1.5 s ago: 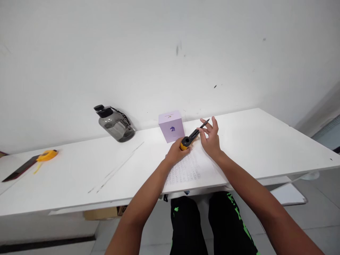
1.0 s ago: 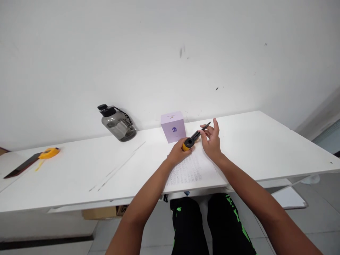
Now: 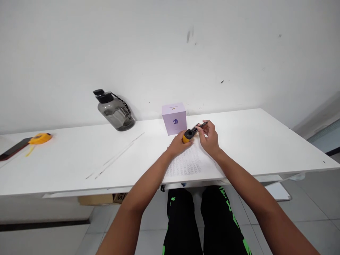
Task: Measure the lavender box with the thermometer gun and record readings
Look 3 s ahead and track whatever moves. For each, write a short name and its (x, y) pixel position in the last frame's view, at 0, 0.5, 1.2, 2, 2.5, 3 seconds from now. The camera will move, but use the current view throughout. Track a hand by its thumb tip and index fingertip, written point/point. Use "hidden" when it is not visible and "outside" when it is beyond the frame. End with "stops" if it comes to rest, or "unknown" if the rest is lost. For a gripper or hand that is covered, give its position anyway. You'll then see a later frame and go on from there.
yellow and black thermometer gun: (189, 135) (188, 134) (182, 131) (189, 131) (190, 132) (188, 131)
black pen: (202, 125) (205, 130) hidden hidden (203, 137) (203, 137)
left hand: (193, 142)/(191, 133) (193, 142)/(191, 136) (185, 128)/(184, 129) (176, 125)/(159, 120) (176, 126)/(165, 121) (177, 132)/(164, 122)
right hand: (198, 129)/(200, 121) (206, 126)/(215, 114) (193, 138)/(191, 122) (186, 143)/(187, 134) (184, 141)/(185, 135) (181, 139)/(184, 136)

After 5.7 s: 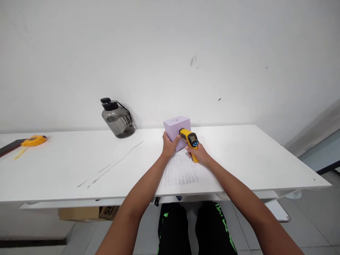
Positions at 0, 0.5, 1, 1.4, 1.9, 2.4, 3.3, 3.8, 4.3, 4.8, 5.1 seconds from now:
yellow and black thermometer gun: (191, 140) (190, 140) (192, 139) (210, 131) (218, 131) (217, 129) (212, 135) (211, 136) (208, 139) (206, 140) (205, 140)
right hand: (184, 147)/(186, 145) (183, 148)/(186, 145) (184, 148)/(187, 145) (196, 137)/(201, 134) (201, 135)/(205, 134) (204, 137)/(212, 130) (209, 141)/(213, 135) stops

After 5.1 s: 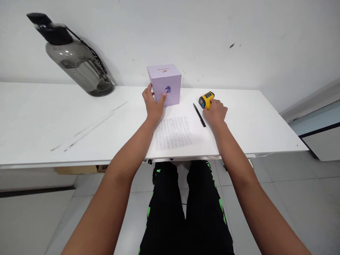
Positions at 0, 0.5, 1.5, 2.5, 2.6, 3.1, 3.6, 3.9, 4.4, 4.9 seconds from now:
black pen: (199, 115) (199, 116) (192, 108) (201, 118) (196, 118) (194, 113) (192, 113) (197, 119) (195, 114) (195, 113)
left hand: (165, 93)/(153, 83) (165, 94)/(153, 83) (184, 112)/(178, 119) (171, 109)/(170, 115) (170, 108)/(169, 115) (172, 108)/(170, 115) (173, 109)/(171, 117) (181, 101)/(173, 115) (200, 127)/(183, 128) (198, 122)/(182, 125)
right hand: (206, 109)/(209, 101) (196, 107)/(195, 103) (196, 106)/(196, 103) (185, 111)/(182, 112) (182, 111)/(180, 117) (179, 114)/(183, 124) (177, 118)/(183, 126) (182, 109)/(184, 117) (192, 104)/(191, 108) (192, 106)/(191, 109)

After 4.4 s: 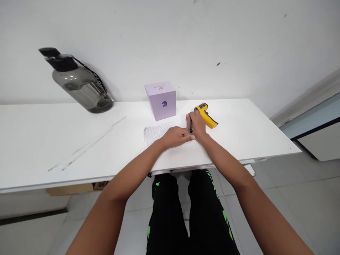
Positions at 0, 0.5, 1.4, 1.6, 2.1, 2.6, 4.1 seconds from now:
left hand: (197, 137)/(181, 138) (194, 132)/(179, 135) (176, 121)/(172, 126) stops
right hand: (188, 115)/(188, 119) (188, 116)/(187, 120) (176, 127)/(180, 135) (175, 129)/(179, 136) (177, 129)/(180, 136) (176, 130)/(181, 136) (178, 124)/(181, 131)

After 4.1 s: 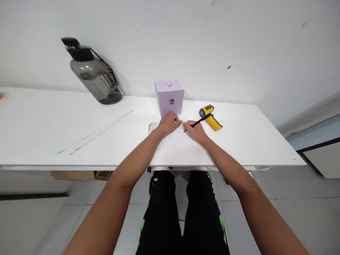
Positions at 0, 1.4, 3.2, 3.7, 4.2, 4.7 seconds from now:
black pen: (197, 123) (199, 136) (189, 145) stops
sheet of paper with handwriting: (173, 139) (175, 154) (165, 149) stops
left hand: (181, 122)/(178, 124) (181, 140)/(171, 128) unknown
right hand: (183, 122)/(185, 131) (196, 130)/(195, 124) unknown

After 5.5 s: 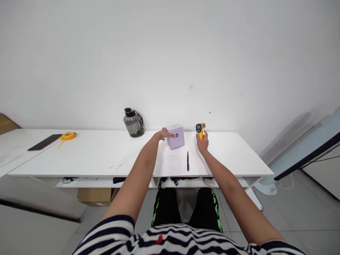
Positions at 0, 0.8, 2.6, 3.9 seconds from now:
yellow and black thermometer gun: (200, 130) (183, 137) (183, 141) (189, 137)
right hand: (197, 134)/(203, 132) (177, 143)/(180, 143) (177, 145)/(180, 147) (184, 138)/(186, 140)

